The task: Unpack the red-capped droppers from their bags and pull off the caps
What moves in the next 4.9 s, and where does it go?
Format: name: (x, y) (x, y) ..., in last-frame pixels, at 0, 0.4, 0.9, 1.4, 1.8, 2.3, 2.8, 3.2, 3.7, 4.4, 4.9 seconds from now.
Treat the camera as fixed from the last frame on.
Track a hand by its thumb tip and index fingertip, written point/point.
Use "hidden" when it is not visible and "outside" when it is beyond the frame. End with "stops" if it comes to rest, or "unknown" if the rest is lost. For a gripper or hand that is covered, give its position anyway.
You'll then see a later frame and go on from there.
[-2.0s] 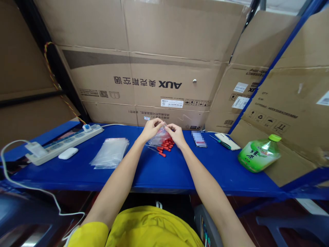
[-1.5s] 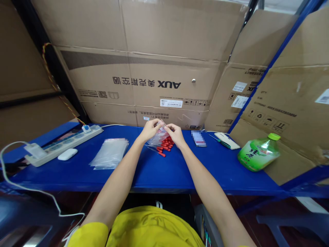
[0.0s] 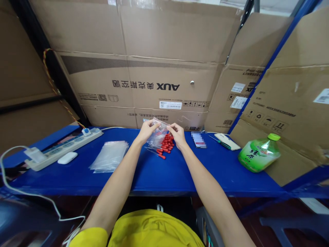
clear plastic bag: (157, 134) (157, 132) (111, 154) (116, 154) (115, 153) (111, 155) stops
left hand: (161, 123)/(159, 126) (158, 120)/(155, 124) (107, 138)/(101, 138) (131, 147)/(123, 140) (122, 144)/(120, 139) (147, 125)/(147, 122) (167, 127)/(167, 116) (162, 125)/(162, 115) (148, 118)/(153, 132) (138, 123)/(152, 116) (163, 124)/(180, 125)
right hand: (168, 126)/(169, 130) (171, 123)/(168, 128) (168, 127)/(164, 129) (168, 126)/(168, 136) (167, 128)/(165, 127) (170, 126)/(170, 136) (167, 130)/(172, 116) (169, 129)/(176, 115) (173, 126)/(178, 117) (168, 129)/(163, 119) (169, 126)/(164, 115)

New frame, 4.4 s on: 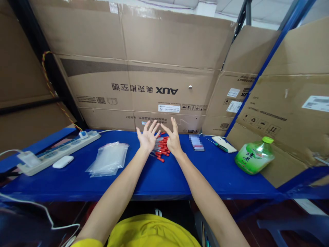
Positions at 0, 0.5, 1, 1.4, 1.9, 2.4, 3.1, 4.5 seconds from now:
left hand: (137, 126)/(151, 119) (162, 127)/(179, 128) (162, 130)/(162, 128) (157, 135)/(157, 137) (159, 142)/(160, 141) (163, 137)/(164, 136) (164, 135)/(164, 138) (165, 135)/(164, 138)
right hand: (167, 133)/(163, 122) (168, 129)/(163, 119) (177, 128)/(174, 123) (163, 135)/(167, 142) (167, 133)/(167, 121) (164, 135)/(163, 133) (168, 131)/(168, 133) (168, 131)/(168, 134)

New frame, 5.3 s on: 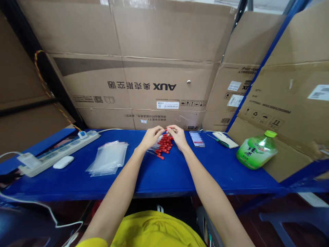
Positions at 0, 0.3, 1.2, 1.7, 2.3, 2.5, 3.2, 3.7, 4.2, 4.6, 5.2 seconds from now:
red-capped dropper: (166, 130) (163, 129) (158, 130) stops
left hand: (165, 129)/(164, 133) (150, 118)/(158, 123) (143, 120)/(147, 129) (142, 119)/(146, 127) (141, 117)/(146, 126) (141, 117)/(146, 126) (142, 115)/(146, 125) (143, 116)/(147, 125) (145, 117)/(148, 125) (144, 117)/(148, 127) (142, 118)/(146, 128)
right hand: (168, 129)/(167, 128) (167, 128)/(166, 128) (160, 132)/(161, 131) (160, 131)/(161, 131) (161, 129)/(163, 130) (162, 128)/(164, 130) (165, 128)/(163, 133) (163, 129)/(162, 134) (164, 129)/(162, 134) (163, 129)/(162, 134) (162, 130)/(162, 137)

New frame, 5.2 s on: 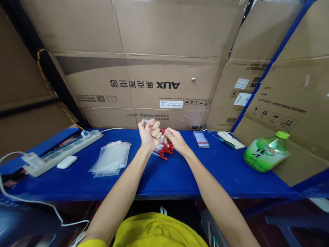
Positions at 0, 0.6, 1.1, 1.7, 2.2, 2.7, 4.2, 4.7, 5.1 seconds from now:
red-capped dropper: (161, 130) (180, 123) (179, 140) (178, 143) (178, 146) stops
red-capped dropper: (162, 157) (162, 157) (162, 157) (162, 157) (167, 164) (168, 156) (153, 158) stops
left hand: (145, 118)/(148, 128) (126, 116)/(132, 126) (158, 120)/(159, 125) (155, 144)/(156, 147) (158, 161)/(155, 162) (152, 150)/(151, 149) (137, 147)/(138, 158) (136, 148)/(137, 159) (134, 148)/(135, 159)
right hand: (165, 131)/(165, 137) (180, 123)/(179, 131) (181, 144)/(181, 143) (173, 151)/(176, 150) (168, 157)/(168, 157) (170, 156)/(171, 156) (158, 160)/(158, 168) stops

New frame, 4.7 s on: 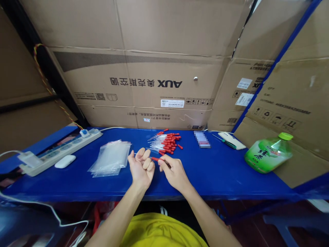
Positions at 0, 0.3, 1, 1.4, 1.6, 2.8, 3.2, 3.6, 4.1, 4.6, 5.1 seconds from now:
red-capped dropper: (154, 158) (154, 158) (156, 158) (158, 160) (156, 159) (155, 160) (154, 160) (154, 159) (170, 153) (167, 158) (168, 158)
left hand: (137, 148)/(138, 159) (134, 148)/(136, 160) (137, 146)/(138, 158) (140, 144)/(144, 158) (138, 145)/(142, 158) (133, 147)/(139, 161) (134, 147)/(139, 161) (136, 147)/(139, 160) (159, 156)/(162, 157) (165, 161)/(163, 165) (168, 163)/(168, 167)
right hand: (160, 161)/(160, 170) (160, 160)/(158, 168) (162, 158)/(157, 167) (160, 160)/(161, 169) (160, 160)/(160, 169) (160, 162)/(163, 171) (160, 161)/(163, 171) (160, 160)/(162, 168) (173, 153)/(172, 157) (169, 159)/(168, 161) (168, 163)/(167, 159)

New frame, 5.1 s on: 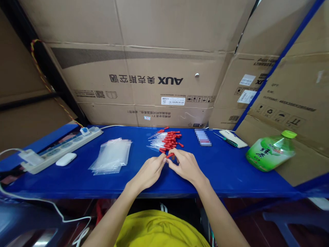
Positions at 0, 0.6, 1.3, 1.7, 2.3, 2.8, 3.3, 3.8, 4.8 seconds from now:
red-capped dropper: (169, 156) (168, 157) (165, 152) (159, 155) (160, 154) (155, 158) (167, 153) (170, 155) (167, 156)
left hand: (168, 162)/(168, 165) (166, 161)/(168, 162) (143, 140)/(154, 151) (139, 144)/(143, 155) (140, 141)/(147, 152) (137, 144)/(138, 155) (163, 161)/(165, 158) (169, 161)/(168, 164) (166, 156)/(165, 157)
right hand: (169, 161)/(168, 157) (174, 156)/(173, 159) (170, 154)/(170, 158) (163, 157)/(163, 162) (164, 155)/(162, 163) (159, 160)/(160, 168) (173, 149)/(175, 159) (174, 149)/(177, 158) (170, 152)/(175, 162)

